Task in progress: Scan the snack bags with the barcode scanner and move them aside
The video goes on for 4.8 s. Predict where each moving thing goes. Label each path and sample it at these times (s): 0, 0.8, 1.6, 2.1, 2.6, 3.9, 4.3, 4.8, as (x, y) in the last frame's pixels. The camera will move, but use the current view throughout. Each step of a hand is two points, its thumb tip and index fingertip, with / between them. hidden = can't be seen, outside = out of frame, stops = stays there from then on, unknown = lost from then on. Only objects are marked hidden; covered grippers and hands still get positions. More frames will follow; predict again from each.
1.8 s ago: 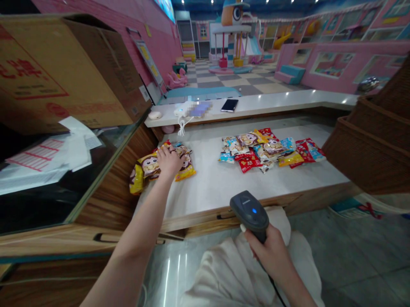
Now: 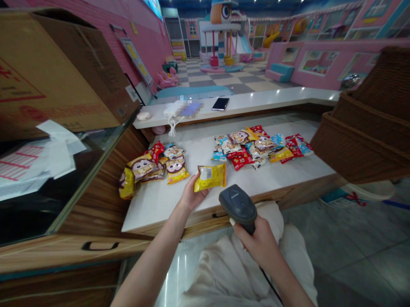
dark gray barcode scanner: (239, 206) (249, 207) (244, 209) (243, 209) (238, 207) (247, 209) stops
yellow cartoon snack bag: (211, 177) (216, 145) (209, 149) (209, 149) (209, 149) hidden hidden hidden
yellow cartoon snack bag: (176, 170) (176, 170) (184, 167) (202, 177) (204, 179) (213, 143) (209, 146) (209, 146)
blue cartoon snack bag: (173, 152) (173, 152) (173, 152) (173, 152) (173, 152) (173, 152) (173, 151) (186, 162)
left hand: (200, 174)/(205, 169) (222, 145)/(216, 139) (189, 173)/(184, 161) (192, 176)/(199, 171) (191, 175)/(204, 173) (222, 143)/(222, 140) (188, 152)/(180, 142) (197, 170)/(193, 160)
right hand: (235, 223)/(235, 226) (245, 224)/(242, 223) (241, 226)/(240, 228) (239, 227)/(238, 228) (235, 225)/(234, 227) (242, 225)/(241, 225) stops

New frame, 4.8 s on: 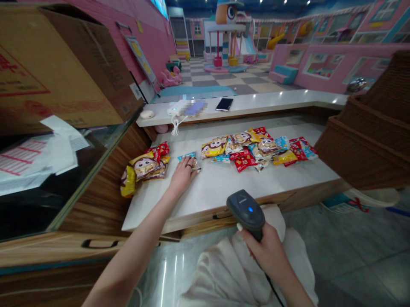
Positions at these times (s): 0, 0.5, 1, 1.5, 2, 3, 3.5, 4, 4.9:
dark gray barcode scanner: (247, 211) (246, 212) (237, 211) (237, 211) (238, 212) (247, 211) (242, 213) (243, 213) (236, 213)
blue cartoon snack bag: (189, 162) (202, 176) (209, 178) (210, 179) (209, 179) (223, 144) stops
yellow cartoon snack bag: (143, 165) (143, 165) (143, 165) (143, 165) (143, 165) (143, 165) (140, 166) (181, 170) (209, 181)
left hand: (199, 170)/(196, 159) (194, 175)/(196, 170) (198, 175)/(203, 175) (199, 175)/(202, 177) (199, 176)/(201, 178) (219, 161)/(215, 144) (157, 172)/(150, 159) (173, 169)/(177, 168) (201, 177)/(205, 178)
right hand: (242, 229)/(241, 230) (242, 229)/(240, 230) (234, 230)/(234, 230) (234, 229)/(232, 230) (235, 230)/(233, 230) (243, 228)/(241, 228) (236, 230)/(237, 236) (238, 230)/(237, 231) (233, 231)/(233, 234)

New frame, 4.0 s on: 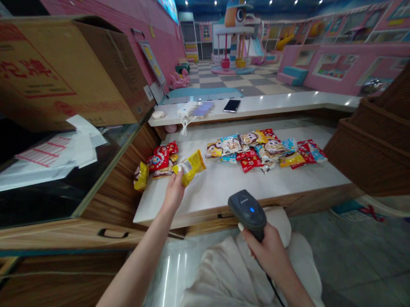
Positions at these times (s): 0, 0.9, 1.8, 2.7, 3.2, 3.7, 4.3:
dark gray barcode scanner: (249, 211) (241, 211) (258, 211) (247, 212) stops
yellow cartoon snack bag: (189, 168) (217, 179) (238, 169) (234, 174) stops
yellow cartoon snack bag: (141, 176) (141, 176) (141, 176) (142, 170) (176, 170) (210, 179) (211, 180)
left hand: (181, 167)/(185, 166) (208, 176)/(211, 177) (237, 177)/(242, 167) (152, 177)/(144, 164) (173, 172)/(162, 159) (206, 176)/(203, 167) (206, 177)/(204, 168)
right hand: (243, 228)/(242, 229) (238, 228)/(239, 231) (251, 227)/(249, 227) (241, 229)/(242, 238) (242, 229)/(242, 235) stops

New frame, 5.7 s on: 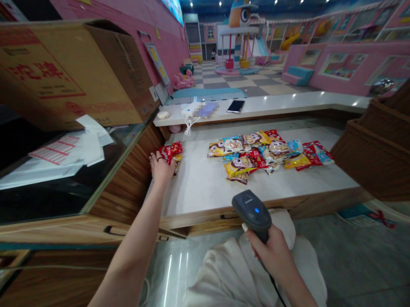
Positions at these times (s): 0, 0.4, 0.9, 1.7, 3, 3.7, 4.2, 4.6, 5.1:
dark gray barcode scanner: (253, 212) (255, 212) (253, 213) (239, 217) (257, 213) (254, 214) (248, 215) (237, 217) (238, 218)
red snack bag: (161, 158) (161, 157) (193, 168) (205, 176) (246, 157) stops
yellow cartoon snack bag: (176, 162) (176, 162) (176, 162) (176, 162) (176, 162) (177, 163) (207, 176) (209, 179) (210, 178)
left hand: (174, 160)/(158, 152) (170, 159)/(160, 152) (182, 167)/(186, 162) (200, 176)/(201, 170) (235, 166)/(233, 149) (182, 165)/(176, 158) (197, 174)/(205, 171) (200, 176)/(210, 173) (201, 176)/(210, 173)
right hand: (247, 228)/(247, 235) (249, 230)/(249, 233) (248, 230)/(247, 234) (237, 235)/(236, 237) (252, 231)/(250, 232) (249, 231)/(248, 233) (245, 232)/(244, 235) (235, 236)/(233, 236) (236, 237)/(234, 238)

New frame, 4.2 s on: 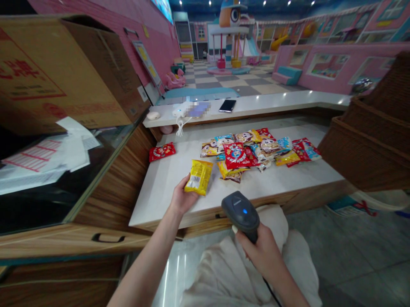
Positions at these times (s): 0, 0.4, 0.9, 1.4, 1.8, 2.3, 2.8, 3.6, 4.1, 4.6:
dark gray barcode scanner: (242, 213) (230, 216) (231, 217) (231, 217) (231, 217) (241, 215) (255, 211) (247, 208) (248, 210) (239, 212)
yellow cartoon snack bag: (199, 177) (202, 179) (203, 179) (203, 180) (203, 180) (202, 171) (236, 139) (233, 141) stops
red snack bag: (162, 152) (162, 152) (162, 152) (162, 152) (162, 152) (162, 152) (162, 152) (167, 150) (178, 158) (203, 181)
left hand: (190, 175)/(198, 171) (193, 177)/(203, 173) (194, 177)/(203, 173) (194, 176)/(202, 171) (194, 177)/(202, 171) (196, 170)/(201, 166) (247, 144)/(242, 133) (174, 154)/(164, 143) (166, 152)/(178, 151) (188, 171)/(206, 172)
right hand: (238, 230)/(237, 233) (229, 235)/(227, 235) (229, 236)/(228, 236) (229, 236)/(228, 237) (229, 237)/(227, 237) (238, 233)/(238, 237) (249, 229)/(247, 231) (241, 224)/(241, 228) (241, 226)/(241, 231) (235, 231)/(233, 230)

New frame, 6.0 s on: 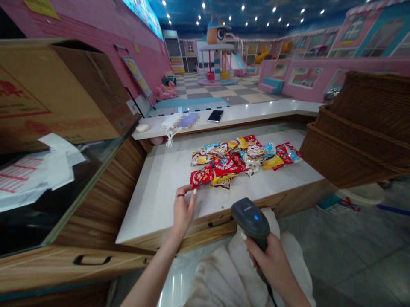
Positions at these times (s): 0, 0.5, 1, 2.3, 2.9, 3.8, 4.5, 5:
dark gray barcode scanner: (252, 220) (248, 217) hidden (251, 229) (227, 211) (235, 213) (243, 214) (241, 214)
yellow cartoon snack bag: (222, 148) (222, 148) (222, 148) (222, 148) (222, 148) (222, 148) (222, 148) (203, 169)
red snack bag: (202, 177) (201, 178) (201, 178) (196, 178) (196, 187) (161, 169) (149, 179) (149, 179)
left hand: (194, 191)/(193, 187) (195, 200)/(196, 202) (193, 191)/(191, 193) (196, 183)/(195, 174) (192, 188)/(193, 185) (163, 176)/(159, 170) (223, 161)/(220, 146) (192, 169)/(197, 168)

